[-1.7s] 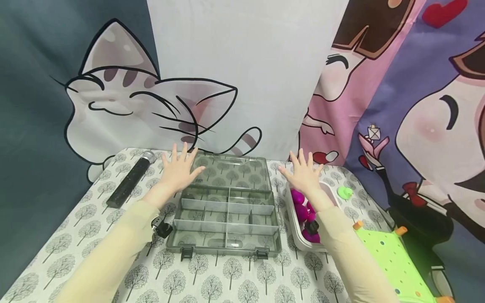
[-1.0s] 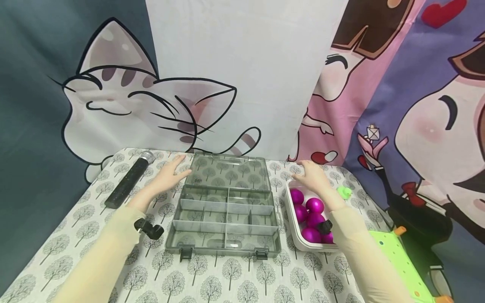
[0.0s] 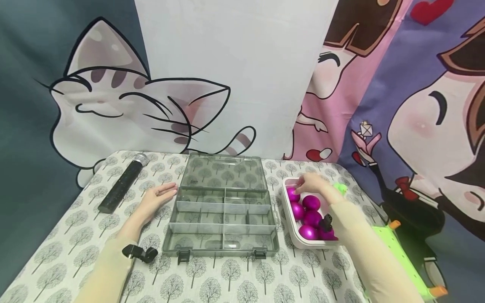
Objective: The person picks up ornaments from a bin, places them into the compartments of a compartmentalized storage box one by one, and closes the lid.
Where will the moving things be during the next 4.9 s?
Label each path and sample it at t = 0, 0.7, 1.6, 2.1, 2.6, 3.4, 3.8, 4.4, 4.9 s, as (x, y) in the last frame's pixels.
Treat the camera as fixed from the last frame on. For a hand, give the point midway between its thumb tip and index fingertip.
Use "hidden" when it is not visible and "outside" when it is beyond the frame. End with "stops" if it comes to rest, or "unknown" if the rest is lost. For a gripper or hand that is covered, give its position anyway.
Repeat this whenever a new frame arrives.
magenta ball ornament: (293, 194) (293, 194) (291, 192) (293, 191) (298, 185) (281, 164) (253, 156) (218, 167) (206, 183)
right hand: (297, 191) (293, 197) (291, 200) (290, 193) (297, 187) (281, 164) (253, 157) (217, 167) (205, 185)

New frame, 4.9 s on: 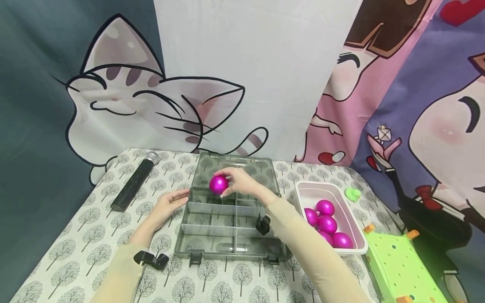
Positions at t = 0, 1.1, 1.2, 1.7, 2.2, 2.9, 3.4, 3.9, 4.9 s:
magenta ball ornament: (218, 184) (212, 197) (210, 197) stops
right hand: (217, 186) (210, 198) (210, 198) (211, 192) (238, 169) (298, 174) (316, 191) (322, 202) (322, 212)

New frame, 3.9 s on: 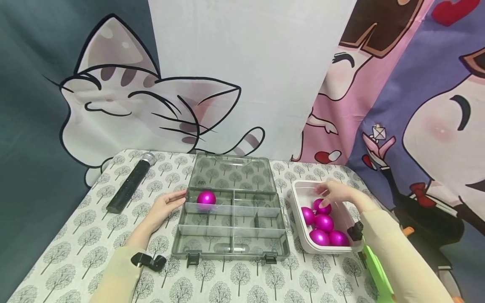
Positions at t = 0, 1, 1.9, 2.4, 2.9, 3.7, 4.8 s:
magenta ball ornament: (322, 207) (323, 206) (318, 186) (296, 171) (265, 174) (254, 194) (254, 198)
right hand: (318, 201) (318, 210) (314, 187) (292, 170) (261, 172) (249, 195) (250, 197)

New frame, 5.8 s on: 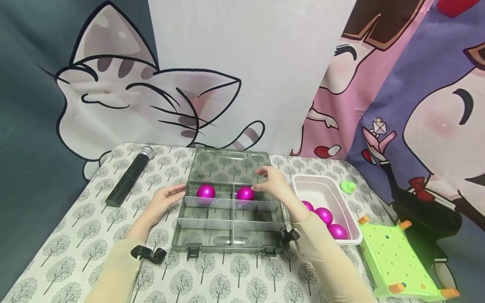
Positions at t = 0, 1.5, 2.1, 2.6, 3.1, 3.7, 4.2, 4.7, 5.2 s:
magenta ball ornament: (307, 207) (307, 207) (307, 207) (306, 208) (306, 206) (309, 199) (310, 185) (302, 175) (274, 169)
right hand: (253, 181) (308, 200) (306, 208) (305, 214) (305, 211) (308, 200) (309, 185) (301, 175) (273, 169)

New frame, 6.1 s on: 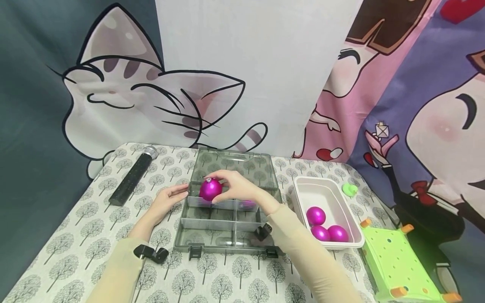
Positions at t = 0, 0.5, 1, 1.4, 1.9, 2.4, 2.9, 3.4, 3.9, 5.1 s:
magenta ball ornament: (211, 189) (200, 201) (199, 205) (199, 206) (200, 207) (201, 208) (201, 208) (195, 213) stops
right hand: (207, 191) (196, 202) (194, 207) (194, 209) (195, 209) (196, 210) (197, 210) (197, 212) (207, 201) (295, 175)

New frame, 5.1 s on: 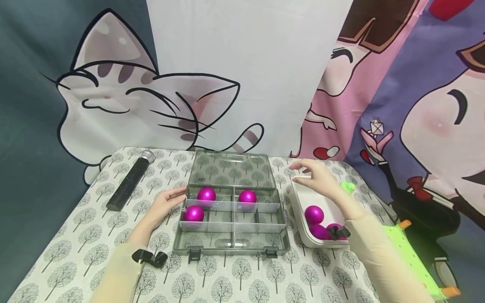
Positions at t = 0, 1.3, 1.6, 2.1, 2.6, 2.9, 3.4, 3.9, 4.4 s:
magenta ball ornament: (314, 215) (314, 215) (314, 215) (313, 215) (313, 215) (312, 211) (311, 196) (301, 177) (273, 166)
right hand: (292, 175) (311, 211) (312, 214) (311, 219) (311, 218) (311, 214) (309, 196) (299, 177) (271, 167)

